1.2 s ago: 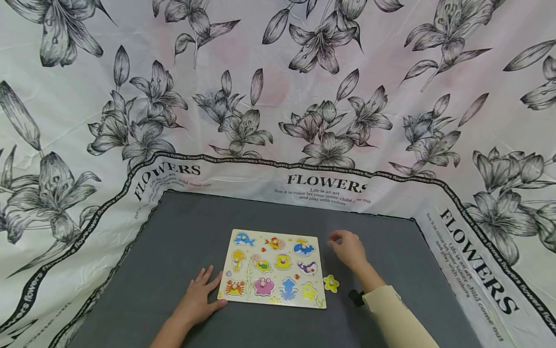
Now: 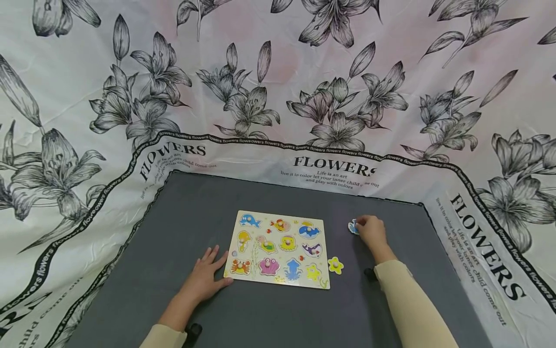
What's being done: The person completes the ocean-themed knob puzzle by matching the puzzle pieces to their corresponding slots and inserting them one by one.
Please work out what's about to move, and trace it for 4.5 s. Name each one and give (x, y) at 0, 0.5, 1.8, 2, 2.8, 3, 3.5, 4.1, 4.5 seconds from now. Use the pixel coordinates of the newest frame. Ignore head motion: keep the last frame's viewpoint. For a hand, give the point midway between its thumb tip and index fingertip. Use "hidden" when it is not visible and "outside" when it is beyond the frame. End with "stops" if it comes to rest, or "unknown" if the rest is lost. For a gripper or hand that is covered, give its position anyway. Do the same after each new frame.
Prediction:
blue squid puzzle piece: (355, 227) (321, 237) (293, 271) (292, 271) (291, 269) (291, 269) (291, 269) hidden hidden
right hand: (359, 222) (325, 233) (295, 265) (295, 265) (294, 265) (294, 265) (293, 265) (287, 263) (272, 269)

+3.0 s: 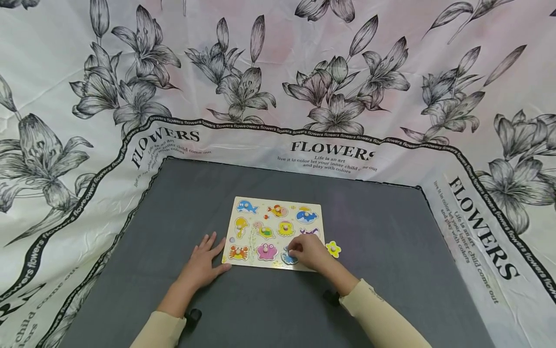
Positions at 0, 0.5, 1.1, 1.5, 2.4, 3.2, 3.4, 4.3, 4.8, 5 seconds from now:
yellow starfish puzzle piece: (333, 249) (333, 249) (333, 249) (333, 249) (333, 249) (333, 249) (333, 249) (330, 248) (312, 258) (312, 257)
right hand: (292, 251) (291, 251) (285, 250) (271, 256) (267, 250) (312, 237) (326, 237) (333, 248) (317, 256) (315, 257)

